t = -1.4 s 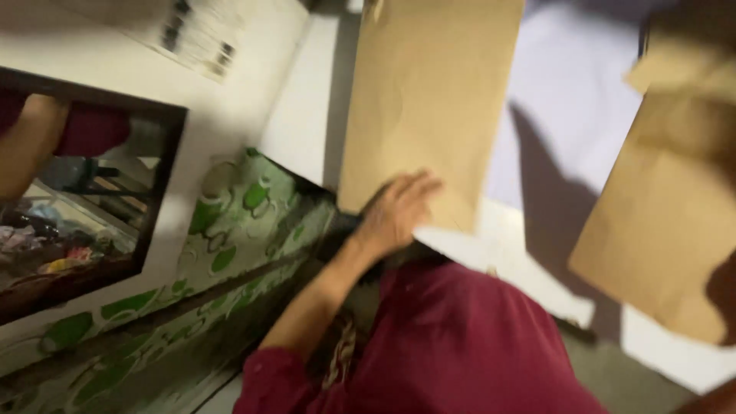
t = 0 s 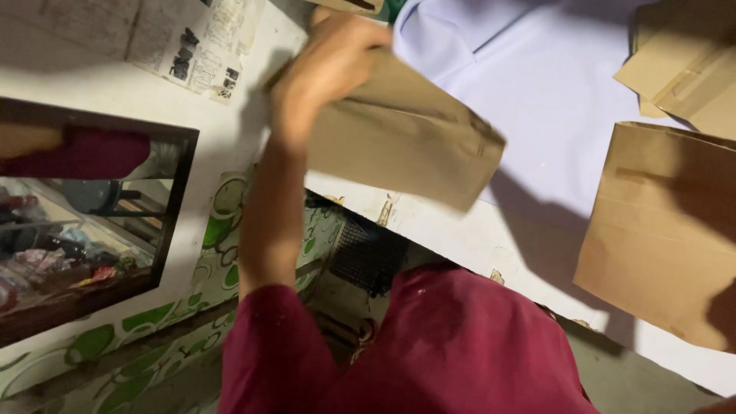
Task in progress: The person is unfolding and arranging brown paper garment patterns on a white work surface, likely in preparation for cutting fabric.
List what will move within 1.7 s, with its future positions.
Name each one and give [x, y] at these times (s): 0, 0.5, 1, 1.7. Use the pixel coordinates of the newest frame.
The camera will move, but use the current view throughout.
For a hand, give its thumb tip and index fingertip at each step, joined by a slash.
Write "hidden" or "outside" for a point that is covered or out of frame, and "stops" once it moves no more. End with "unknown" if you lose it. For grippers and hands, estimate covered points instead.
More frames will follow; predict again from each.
large brown paper pattern piece: [391, 132] [433, 157] [420, 157] [421, 155]
folded brown paper pattern with tape strip: hidden [653, 233] [527, 181] [481, 167]
left hand: [360, 60]/[378, 68] [493, 161]/[505, 130] [432, 155]/[432, 143] [423, 157]/[421, 156]

